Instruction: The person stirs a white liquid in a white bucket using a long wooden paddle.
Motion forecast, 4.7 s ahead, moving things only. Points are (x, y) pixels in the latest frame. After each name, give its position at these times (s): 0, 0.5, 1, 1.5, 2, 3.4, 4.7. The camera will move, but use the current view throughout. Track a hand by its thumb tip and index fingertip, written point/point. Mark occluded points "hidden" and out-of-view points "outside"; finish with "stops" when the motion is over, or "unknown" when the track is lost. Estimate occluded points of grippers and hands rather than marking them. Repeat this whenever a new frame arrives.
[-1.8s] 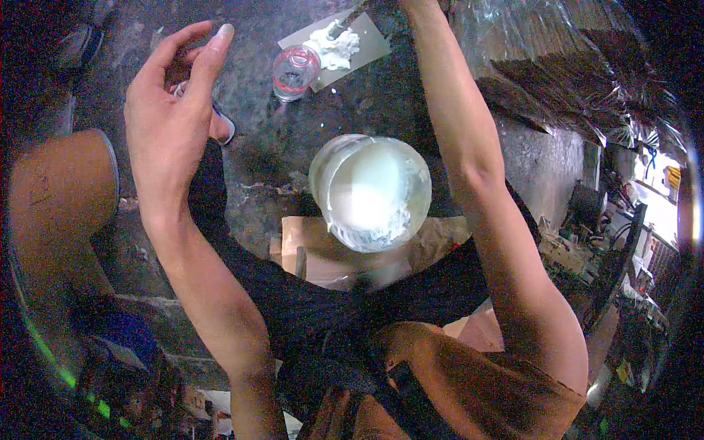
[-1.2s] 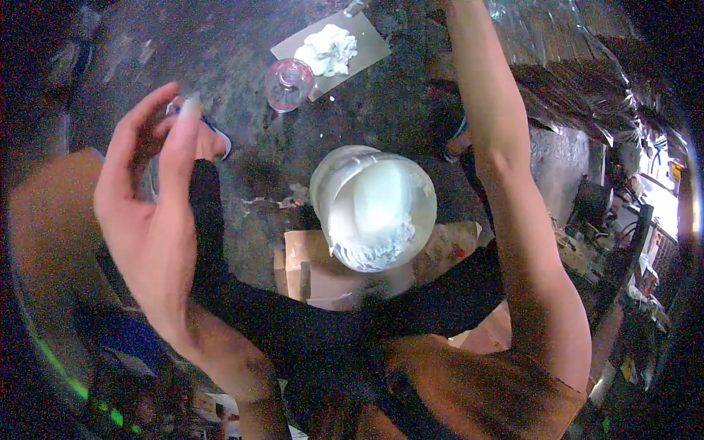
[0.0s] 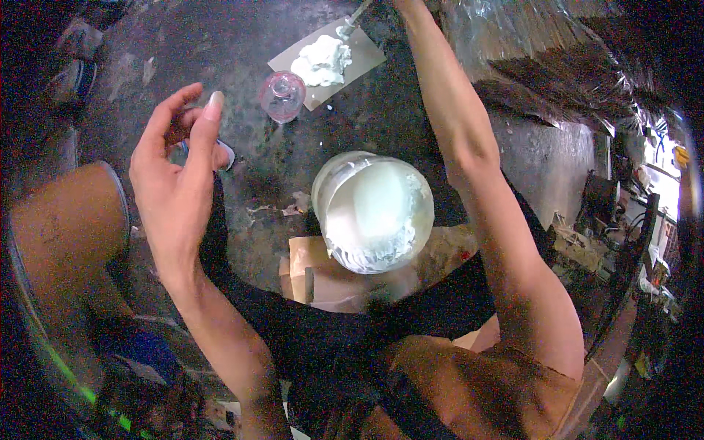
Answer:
long wooden paddle: (363, 8) (352, 21) (347, 28) (441, 13) (521, 241) (408, 182) (408, 196)
left hand: (218, 99)/(201, 90) (224, 102)/(208, 90) (227, 102)/(209, 90) (224, 86)/(203, 77) (244, 69)/(220, 61) (231, 78)/(210, 73) (243, 89)/(222, 77)
right hand: outside outside outside/(363, 4) (588, 35)/(517, 1) (638, 307)/(602, 286) (494, 182)/(450, 170) (506, 179)/(464, 173)

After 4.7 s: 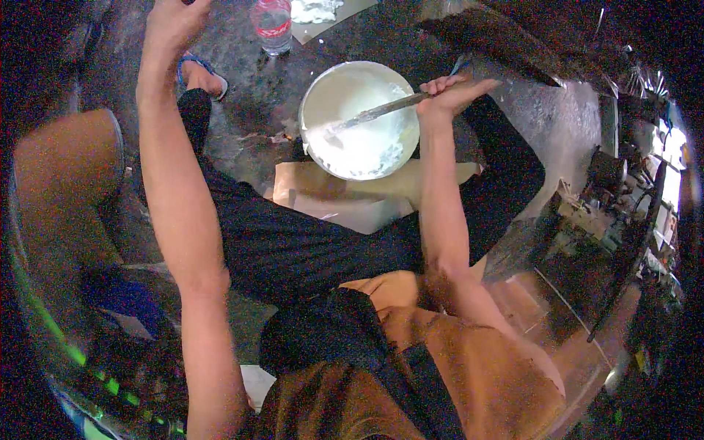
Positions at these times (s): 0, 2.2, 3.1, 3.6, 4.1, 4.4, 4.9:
long wooden paddle: (398, 104) outside outside (363, 24) (385, 106) (413, 110) (399, 104)
left hand: outside outside outside outside (198, 6)/(188, 5) (205, 1)/(194, 1) outside

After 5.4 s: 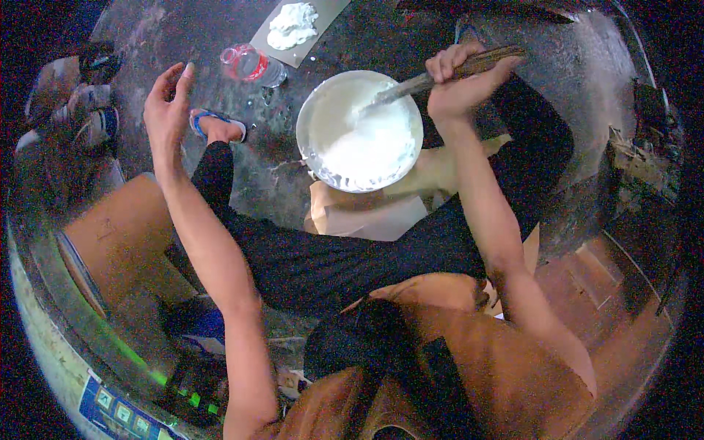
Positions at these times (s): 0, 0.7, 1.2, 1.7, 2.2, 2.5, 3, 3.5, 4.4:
long wooden paddle: (418, 84) (403, 96) (419, 96) (434, 101) (445, 104) (458, 105) (458, 101) (480, 77) outside
left hand: (188, 68)/(180, 65) (191, 67)/(184, 65) (190, 68)/(183, 66) (190, 68)/(183, 67) (192, 60)/(185, 58) (187, 58)/(181, 53) (168, 73)/(167, 74) (162, 71)/(160, 71) (130, 101)/(134, 103)
right hand: (514, 58)/(456, 60) (489, 42)/(448, 56) (505, 32)/(465, 47) (527, 26)/(487, 42) (538, 25)/(498, 40) (547, 26)/(512, 37) (538, 19)/(505, 19) (583, 20)/(556, 11) unknown

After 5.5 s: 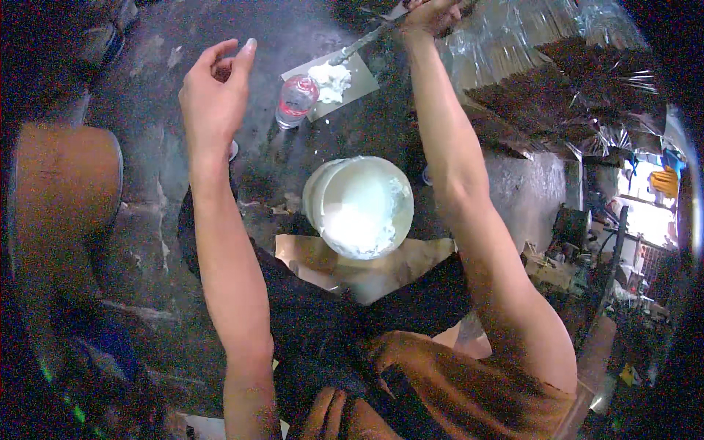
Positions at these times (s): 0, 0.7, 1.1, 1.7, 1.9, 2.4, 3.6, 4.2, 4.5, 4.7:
long wooden paddle: (387, 26) (425, 75) (412, 80) (417, 86) (443, 99) (512, 155) (423, 186) (443, 180) (444, 194) (423, 198)
left hand: (255, 42)/(235, 43) (250, 54)/(233, 53) (256, 60)/(239, 57) (286, 49)/(265, 45) (276, 50)/(253, 47) (266, 48)/(246, 44) (289, 50)/(268, 45) stops
right hand: outside (519, 88)/(482, 69) (476, 73)/(454, 70) (471, 91)/(463, 103) (491, 112)/(479, 116) (578, 218)/(569, 212) (487, 162)/(460, 163) (513, 171)/(487, 162) (505, 193)/(479, 169) (468, 211)/(445, 181)

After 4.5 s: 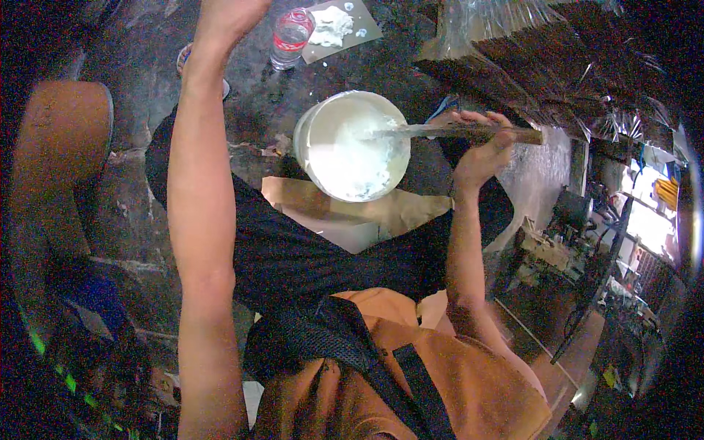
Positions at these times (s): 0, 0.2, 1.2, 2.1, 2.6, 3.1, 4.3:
long wooden paddle: (445, 130) (422, 133) (433, 128) (415, 139) (404, 128) (421, 139) (416, 137)
right hand: (514, 134)/(486, 109) (471, 151)/(447, 120) (524, 131)/(484, 121) (496, 126)/(453, 124) (474, 119)/(432, 114) (503, 127)/(460, 125) (502, 138)/(464, 129)

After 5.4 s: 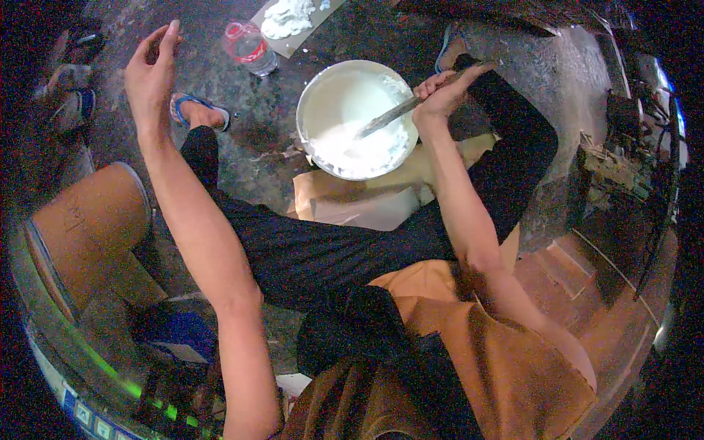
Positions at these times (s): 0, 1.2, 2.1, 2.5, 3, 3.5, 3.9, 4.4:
long wooden paddle: (407, 106) (419, 96) (406, 94) (409, 102) (409, 91) stops
right hand: (486, 69)/(448, 74) (521, 77)/(479, 74) (493, 81)/(448, 79) (506, 76)/(462, 80) (502, 82)/(457, 78) (513, 61)/(473, 67) (503, 63)/(463, 67) (516, 57)/(476, 65)

